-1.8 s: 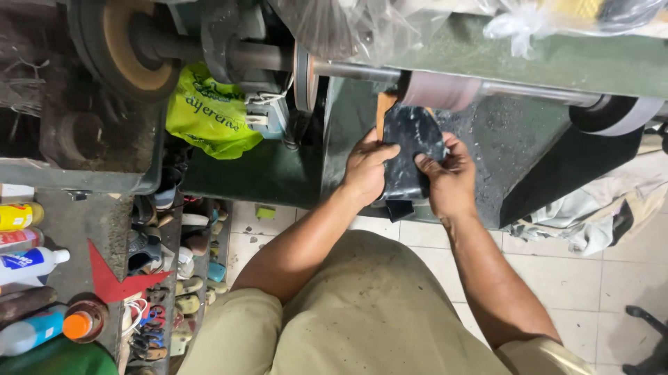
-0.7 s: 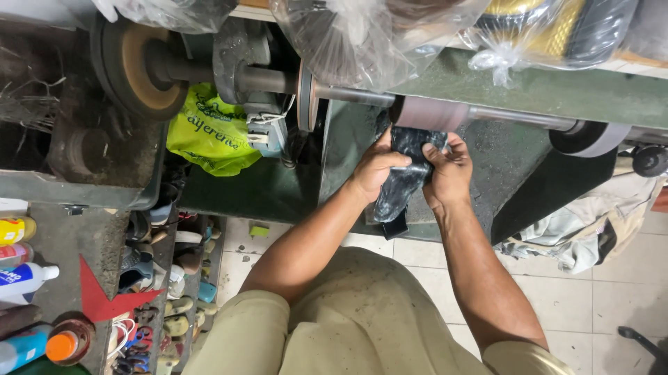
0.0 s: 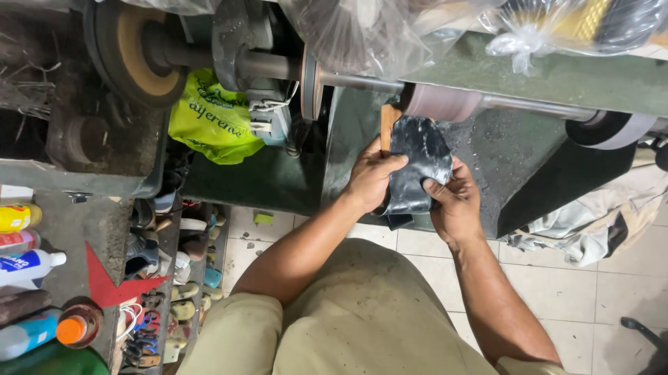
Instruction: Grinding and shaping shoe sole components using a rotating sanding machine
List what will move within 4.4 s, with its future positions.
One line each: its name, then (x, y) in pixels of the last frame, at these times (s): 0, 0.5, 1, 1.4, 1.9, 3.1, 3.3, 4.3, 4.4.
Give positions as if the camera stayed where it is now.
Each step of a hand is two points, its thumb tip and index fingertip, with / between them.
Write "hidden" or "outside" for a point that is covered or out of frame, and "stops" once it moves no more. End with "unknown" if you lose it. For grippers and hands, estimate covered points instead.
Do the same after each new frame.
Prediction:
scuffed black shoe sole: (417, 164) (419, 155) (415, 152) (416, 154) (398, 169) (416, 150) (411, 145) stops
orange-brown backing board: (388, 130) (394, 116) (395, 115) (395, 115) (376, 144) (394, 123) (392, 115) (391, 119) (391, 120)
left hand: (407, 159)/(401, 132) (417, 162)/(419, 120) (406, 154)/(405, 116) (412, 149)/(405, 125) (382, 148)/(390, 151) (407, 152)/(406, 133) (407, 143)/(413, 121) (403, 159)/(415, 121) (406, 159)/(417, 121)
right hand: (425, 178)/(443, 159) (431, 152)/(450, 135) (434, 127)/(447, 121) (427, 144)/(444, 132) (417, 156)/(420, 160) (420, 147)/(429, 140) (416, 136)/(425, 130) (416, 138)/(424, 129) (417, 133)/(424, 124)

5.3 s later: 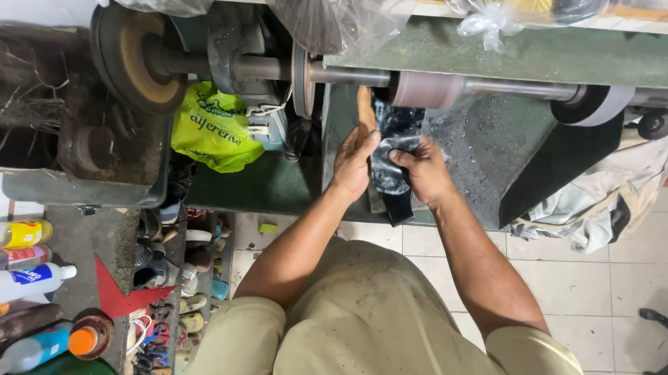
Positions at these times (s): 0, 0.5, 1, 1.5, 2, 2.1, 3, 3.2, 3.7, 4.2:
scuffed black shoe sole: (396, 143) (379, 170) (381, 148) (404, 132) (407, 140) (407, 136) (418, 164) (408, 147) (408, 135) (410, 147)
orange-brown backing board: (366, 117) (359, 155) (357, 154) (371, 113) (374, 121) (373, 112) (394, 166) (383, 140) (384, 109) (383, 157)
left hand: (380, 134)/(374, 124) (362, 185)/(352, 172) (375, 172)/(358, 152) (409, 120)/(379, 99) (404, 138)/(386, 111) (398, 129)/(383, 110) (403, 185)/(395, 160) (396, 156)/(379, 133) (399, 122)/(382, 101) (398, 179)/(392, 148)
right hand: (388, 156)/(392, 140) (399, 143)/(409, 147) (410, 112)/(407, 117) (479, 116)/(424, 105) (479, 133)/(429, 112) (471, 127)/(427, 112) (414, 178)/(422, 159) (425, 164)/(419, 127) (447, 135)/(426, 104) (415, 171)/(423, 145)

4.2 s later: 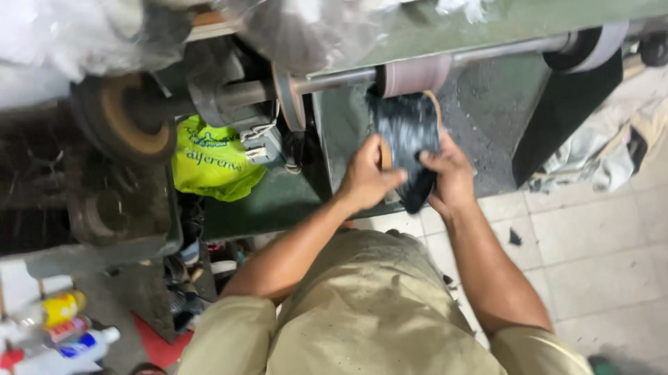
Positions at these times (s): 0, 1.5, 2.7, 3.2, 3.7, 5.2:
scuffed black shoe sole: (410, 135) outside hidden hidden hidden hidden
orange-brown backing board: (386, 152) outside outside (457, 361) (377, 362) (346, 215)
smooth black shoe sole: (410, 188) (410, 188) (410, 188) (410, 188) (410, 188) (381, 216)
left hand: (406, 170)/(392, 141) outside outside (464, 364)/(446, 353) (378, 370)/(363, 362) (365, 241)/(357, 228)
right hand: (422, 158)/(422, 131) outside unknown

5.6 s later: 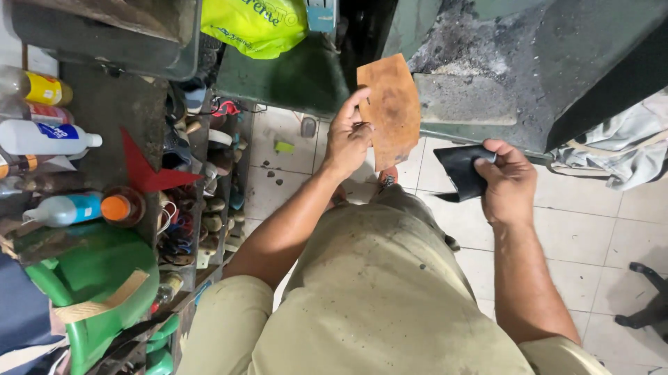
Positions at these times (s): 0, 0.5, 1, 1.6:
orange-brown backing board: (389, 110) (386, 89) (431, 82) outside
smooth black shoe sole: (462, 171) (411, 127) (423, 125) (440, 67)
left hand: (372, 127)/(369, 92) (389, 113)/(389, 95) (417, 121)/(405, 81) (457, 63)/(436, 32)
right hand: (478, 162)/(489, 144) (425, 146)/(435, 125) (436, 123)/(452, 105) (473, 27)/(472, 25)

